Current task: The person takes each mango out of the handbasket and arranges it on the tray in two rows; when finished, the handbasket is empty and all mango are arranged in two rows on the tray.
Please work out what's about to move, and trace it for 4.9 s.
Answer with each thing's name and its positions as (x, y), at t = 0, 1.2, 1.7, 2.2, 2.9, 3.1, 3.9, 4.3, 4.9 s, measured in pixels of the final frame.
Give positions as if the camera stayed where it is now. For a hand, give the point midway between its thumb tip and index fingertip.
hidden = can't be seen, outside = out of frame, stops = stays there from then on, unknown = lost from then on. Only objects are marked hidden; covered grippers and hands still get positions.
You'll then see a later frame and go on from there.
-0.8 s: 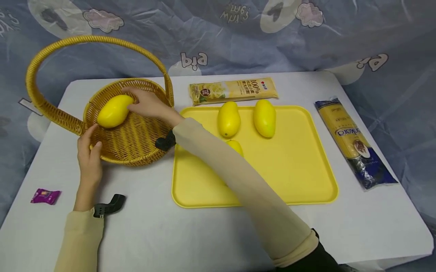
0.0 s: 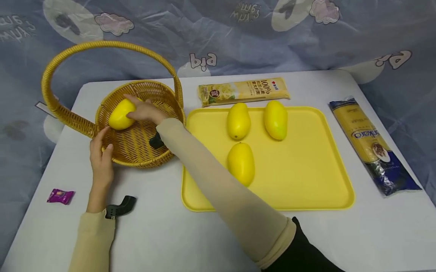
yellow mango: (125, 113) (126, 124) (130, 116) (147, 124) (199, 148) (220, 150) (273, 158) (277, 163) (279, 164)
right hand: (128, 104) (119, 128) (121, 119) (142, 128) (197, 154) (220, 157) (277, 158) (281, 161) (284, 160)

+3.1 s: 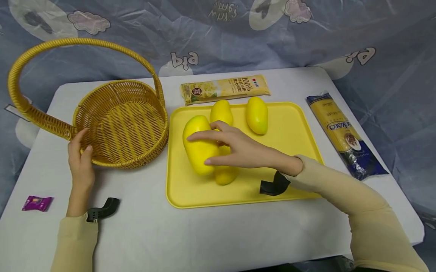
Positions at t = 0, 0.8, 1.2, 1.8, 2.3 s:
yellow mango: (201, 145) (254, 151) (259, 156) stops
right hand: (201, 151) (258, 151) (262, 154) (265, 153) (269, 151)

